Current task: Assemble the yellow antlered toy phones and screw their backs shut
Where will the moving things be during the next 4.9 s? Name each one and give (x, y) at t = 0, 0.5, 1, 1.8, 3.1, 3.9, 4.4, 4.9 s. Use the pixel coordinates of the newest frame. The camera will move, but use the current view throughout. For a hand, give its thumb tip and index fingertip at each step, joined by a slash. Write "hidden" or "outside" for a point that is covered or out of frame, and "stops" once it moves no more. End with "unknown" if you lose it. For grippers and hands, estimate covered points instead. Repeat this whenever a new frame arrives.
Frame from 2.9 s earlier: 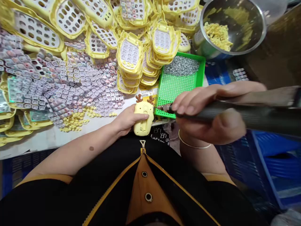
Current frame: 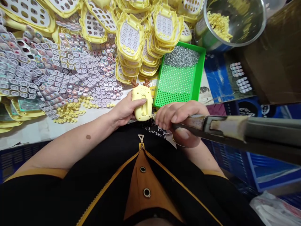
yellow antlered toy phone: (142, 102) (145, 101) (147, 100) (140, 106) (93, 178) (23, 189) hidden hidden
electric screwdriver: (235, 131) (277, 82) (275, 75) (212, 144) (224, 118) stops
left hand: (151, 100)/(144, 90) (151, 100)/(144, 90) (151, 99)/(144, 90) (149, 101)/(144, 91) (123, 138)/(132, 117) (31, 170)/(37, 164) unknown
right hand: (174, 137)/(175, 127) (231, 77)/(237, 67) (213, 75)/(211, 67) (167, 152)/(161, 134) unknown

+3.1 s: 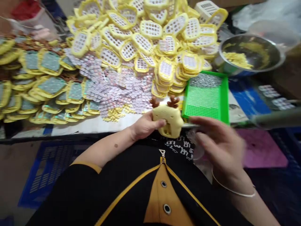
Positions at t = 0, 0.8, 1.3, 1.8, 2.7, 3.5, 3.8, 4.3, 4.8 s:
yellow antlered toy phone: (167, 120) (69, 166) hidden hidden (77, 150) hidden hidden hidden hidden
yellow antlered phone back shell: hidden hidden hidden hidden (29, 93) (124, 101) (129, 105) (133, 113) (131, 109)
yellow phone front shell with keypad: hidden hidden hidden hidden (160, 70) (164, 67) (144, 101) (148, 113) (151, 107)
left hand: (167, 122)/(168, 114) (72, 156)/(76, 153) unknown

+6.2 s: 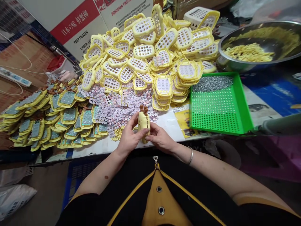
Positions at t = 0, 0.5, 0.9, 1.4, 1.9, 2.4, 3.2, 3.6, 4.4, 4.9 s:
yellow antlered phone back shell: (142, 125) (141, 129) (141, 131) (142, 128) (148, 132) (142, 124) (146, 125) (144, 125) (144, 119) (149, 117)
yellow phone front shell with keypad: (147, 126) (143, 136) (143, 137) (143, 132) (149, 137) (144, 127) (149, 127) (145, 127) (144, 120) (149, 120)
left hand: (149, 128)/(140, 111) (143, 127)/(143, 120) (146, 133)/(145, 120) (147, 130)/(148, 116) (158, 135)/(155, 130) (147, 123)/(147, 112) (156, 128)/(154, 122) (148, 125)/(146, 111) (148, 120)/(149, 113) (150, 121)/(147, 110)
right hand: (145, 139)/(141, 123) (144, 134)/(143, 129) (145, 138)/(143, 130) (146, 133)/(141, 129) (149, 123)/(147, 126) (148, 127)/(141, 120) (144, 117)/(145, 125) (149, 127)/(144, 124) (149, 125)/(148, 119) (154, 120)/(153, 116)

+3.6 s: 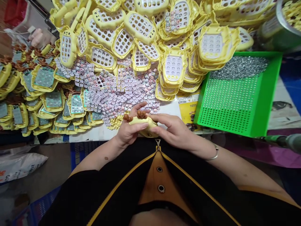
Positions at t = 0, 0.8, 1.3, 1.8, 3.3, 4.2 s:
yellow antlered phone back shell: (142, 124) (144, 117) (150, 112) (149, 110) (141, 115) (156, 127)
yellow phone front shell with keypad: (145, 131) (145, 122) (152, 118) (152, 115) (140, 123) (156, 130)
left hand: (148, 125)/(146, 104) (149, 120)/(150, 110) (151, 119)/(147, 103) (148, 125)/(141, 105) (135, 117)/(151, 98) (156, 134)/(160, 123)
right hand: (149, 128)/(142, 121) (149, 123)/(148, 115) (155, 117)/(154, 110) (158, 112)/(156, 106) (145, 129)/(142, 113) (158, 131)/(157, 123)

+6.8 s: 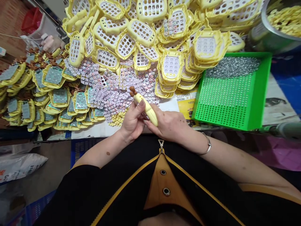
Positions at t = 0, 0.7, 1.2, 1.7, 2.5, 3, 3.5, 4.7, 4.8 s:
yellow antlered phone back shell: (146, 109) (148, 100) (144, 101) (141, 109) (133, 106) (136, 108) (163, 115) (158, 126) (158, 126)
yellow phone front shell with keypad: (144, 111) (147, 107) (142, 107) (140, 113) (133, 111) (136, 113) (162, 118) (159, 128) (158, 128)
left hand: (147, 98)/(143, 101) (146, 98)/(146, 99) (143, 103)/(143, 101) (146, 115)/(142, 103) (132, 108)/(132, 97) (138, 116)/(138, 96) (171, 117)/(172, 109) (158, 133)/(160, 123) (157, 132)/(160, 123)
right hand: (143, 121)/(149, 103) (158, 115)/(152, 101) (154, 118)/(149, 104) (154, 122)/(147, 109) (145, 114)/(145, 100) (151, 123)/(148, 103) (181, 121)/(182, 107) (160, 130)/(156, 124) (160, 129)/(157, 124)

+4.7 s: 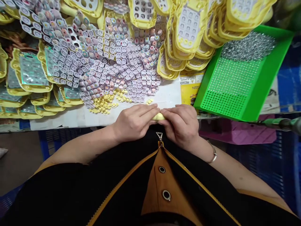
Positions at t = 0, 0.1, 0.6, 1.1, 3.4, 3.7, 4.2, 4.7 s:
electric screwdriver: (291, 124) (291, 124) (291, 124) (291, 124) hidden outside outside outside
yellow antlered phone back shell: (159, 116) (158, 116) (154, 112) (153, 108) (182, 99) (181, 99) (181, 104) (180, 105)
yellow phone front shell with keypad: (159, 118) (158, 118) (154, 114) (153, 110) (181, 101) (181, 101) (180, 106) (180, 107)
left hand: (157, 125)/(161, 113) (155, 123)/(161, 113) (149, 117)/(155, 108) (146, 113)/(151, 103) (189, 82)/(191, 85) (187, 81)/(191, 86) (188, 102)/(188, 96) (189, 103)/(189, 95)
right hand: (159, 121)/(156, 114) (160, 120)/(157, 114) (155, 117)/(156, 107) (156, 112)/(159, 103) unknown

